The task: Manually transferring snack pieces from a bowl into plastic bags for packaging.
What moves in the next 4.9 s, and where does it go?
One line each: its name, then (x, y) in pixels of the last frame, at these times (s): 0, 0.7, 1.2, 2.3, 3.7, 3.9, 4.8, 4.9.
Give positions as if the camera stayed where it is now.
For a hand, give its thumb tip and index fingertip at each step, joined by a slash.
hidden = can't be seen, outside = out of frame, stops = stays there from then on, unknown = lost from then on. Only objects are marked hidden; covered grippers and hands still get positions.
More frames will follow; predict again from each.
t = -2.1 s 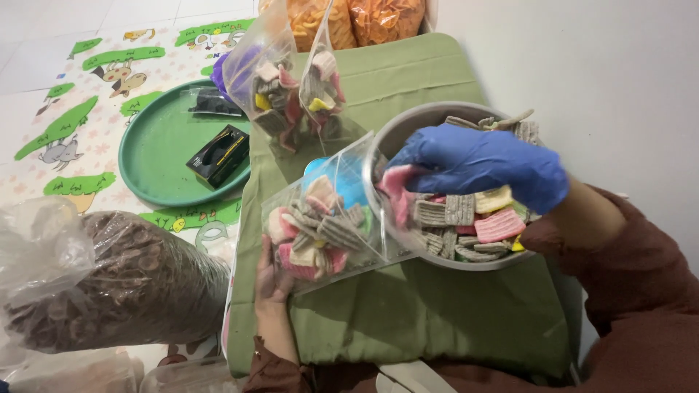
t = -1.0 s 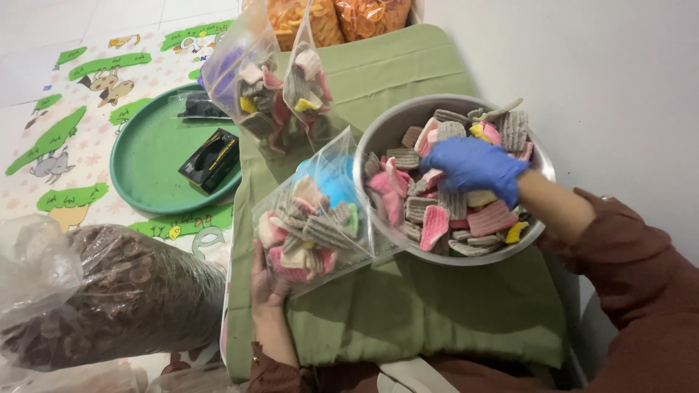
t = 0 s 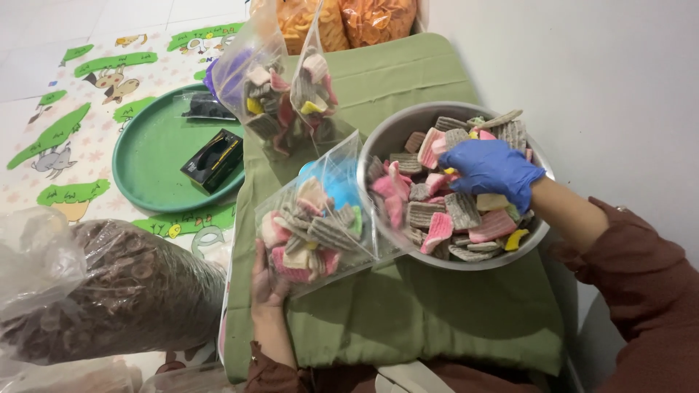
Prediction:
clear zip bag of snack pieces: (315, 224) (313, 225) (315, 224) (319, 229) (335, 215) (349, 224) (364, 269) (356, 282)
gray ridged snack piece: hidden hidden (414, 142) (347, 207) hidden hidden hidden hidden
left hand: (253, 241)/(285, 225) (256, 237)/(284, 222) (257, 239)/(281, 221) (260, 240)/(287, 222) (294, 257)/(290, 226) (328, 279)/(334, 274) (330, 247)/(328, 236) (321, 256)/(317, 239)
right hand: (450, 189)/(440, 171) (410, 163)/(401, 154) (429, 142)/(418, 139) (356, 211)/(338, 200) (370, 218)/(393, 147) (399, 208)/(397, 187) (411, 240)/(404, 235) (412, 251)/(401, 241)

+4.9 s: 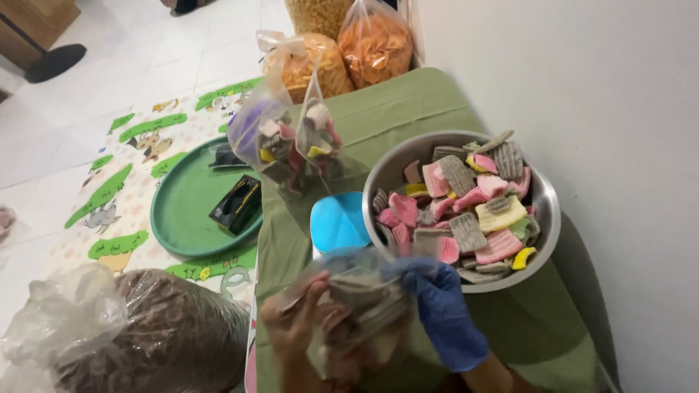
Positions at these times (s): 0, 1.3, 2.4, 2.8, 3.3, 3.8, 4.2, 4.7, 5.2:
clear zip bag of snack pieces: (358, 311) (337, 336) (361, 293) (349, 309) (347, 313) (349, 334) (355, 326) (347, 283) (344, 276)
left hand: (324, 288)/(320, 272) (373, 321)/(374, 293) (328, 300)/(329, 283) (322, 317)/(319, 298) (318, 316)/(309, 297) (358, 309)/(371, 300) (365, 301)/(370, 289) (303, 279)/(273, 244) (363, 317)/(284, 275)
right hand: (408, 277)/(399, 269) (377, 332)/(371, 326) (384, 316)/(389, 251) (381, 303)/(380, 284) (407, 285)/(409, 274) (388, 335)/(377, 301) (385, 321)/(376, 303) (395, 262)/(399, 226) (392, 269)/(396, 233)

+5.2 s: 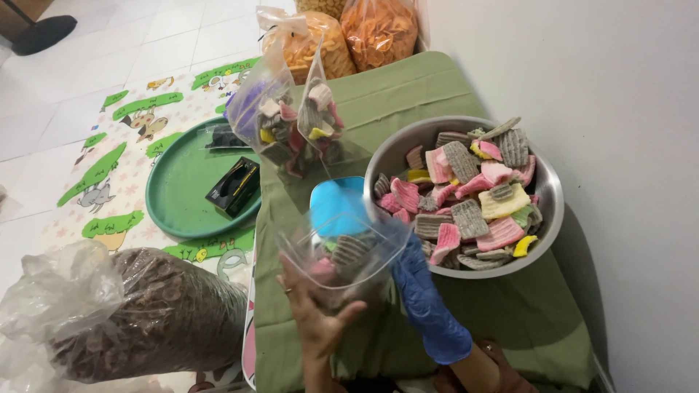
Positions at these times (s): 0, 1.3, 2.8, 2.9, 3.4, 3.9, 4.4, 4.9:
pink and white ridged snack piece: (438, 166) hidden (428, 221) (418, 241) (355, 253) (348, 262) (355, 269) (364, 277)
left hand: (363, 304)/(283, 260) (356, 314)/(305, 250) (366, 308)/(322, 247) (365, 308)/(322, 247) (364, 312)/(322, 251) (362, 315)/(321, 253) (367, 313)/(324, 252) (362, 313)/(316, 252)
right hand: (393, 257)/(398, 221) (437, 167)/(420, 156) (454, 209)/(447, 208) (445, 232)/(425, 229) (402, 245)/(344, 258) (382, 259)/(356, 275) (393, 267)/(379, 263) (409, 248)/(372, 272)

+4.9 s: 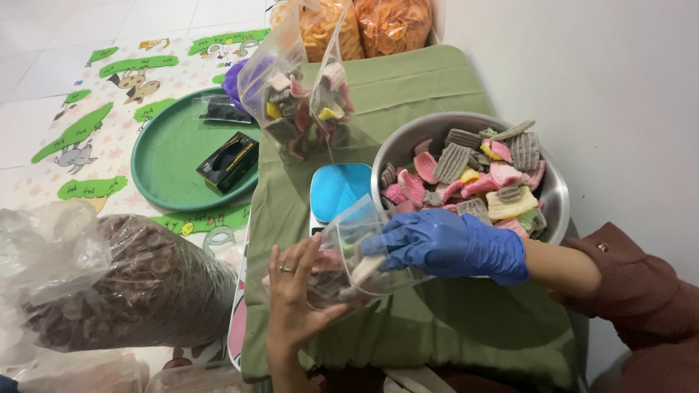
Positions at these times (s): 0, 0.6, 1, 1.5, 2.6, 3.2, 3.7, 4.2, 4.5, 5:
pink and white ridged snack piece: (366, 267) (358, 257) (347, 260) (350, 266) (346, 243) (342, 245) (339, 252) (332, 261) (331, 261) (325, 259)
right hand: (413, 243)/(375, 263) (388, 267)/(361, 241) (367, 279)/(328, 267) (381, 286)/(334, 268) (387, 255)/(335, 245) (386, 257)/(336, 242) (388, 256)/(344, 247) (362, 279)/(324, 262) (379, 258)/(347, 255) (370, 281)/(341, 231)

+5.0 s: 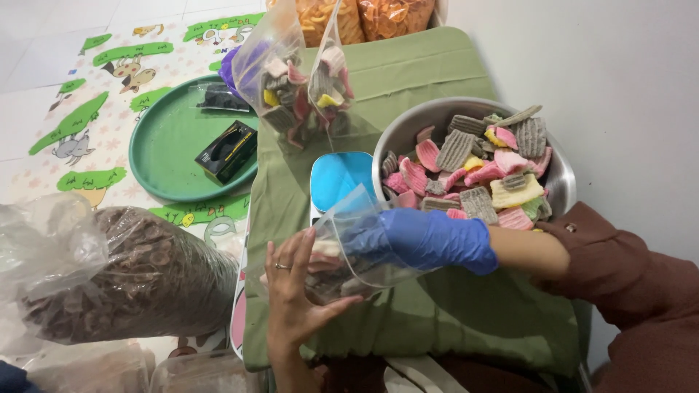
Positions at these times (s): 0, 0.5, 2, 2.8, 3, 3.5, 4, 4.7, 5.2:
curved pink snack piece: (427, 154) hidden hidden (452, 166) (452, 162) (455, 167) (452, 174) (452, 181) (456, 186)
right hand: (371, 272)/(342, 222) (431, 161)/(418, 153) (423, 146)/(430, 141) (455, 148)/(433, 134) (460, 147)/(443, 142) (464, 157)/(456, 146) (460, 176)/(460, 159) (455, 168)/(458, 160) (457, 174)/(448, 165)

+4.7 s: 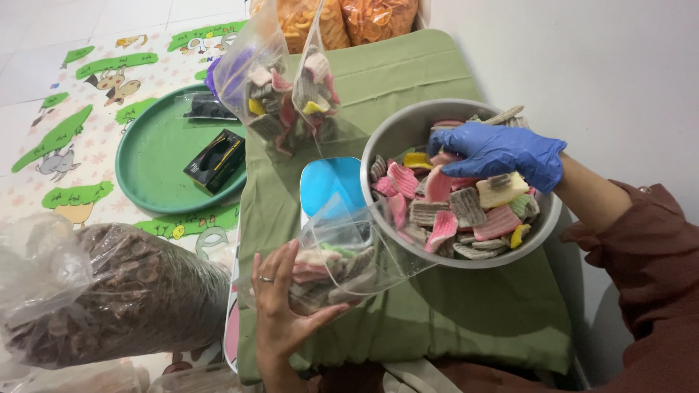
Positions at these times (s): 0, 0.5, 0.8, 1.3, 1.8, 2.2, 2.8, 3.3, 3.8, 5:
clear zip bag of snack pieces: (339, 260) (338, 260) (338, 260) (339, 258) (333, 259) (331, 263) (335, 262) (336, 261) (326, 262) (325, 315)
pale pink snack piece: (444, 159) (447, 164) (447, 165) (438, 157) (362, 238) hidden hidden hidden hidden hidden
left hand: (345, 307)/(294, 246) (344, 306)/(295, 246) (345, 306)/(296, 246) (347, 304)/(297, 244) (346, 304)/(297, 245) (340, 306)/(288, 245) (347, 304)/(298, 244) (349, 304)/(301, 244) (332, 314)/(275, 252) (394, 304)/(351, 285)
right hand: (441, 170)/(444, 162) (443, 176)/(434, 167) (445, 176)/(435, 170) (439, 156)/(428, 151) (401, 232)/(352, 247) (357, 227)/(320, 229) (356, 237)/(317, 228) (343, 243)/(334, 236) (368, 224)/(347, 215) (385, 314)/(378, 300)

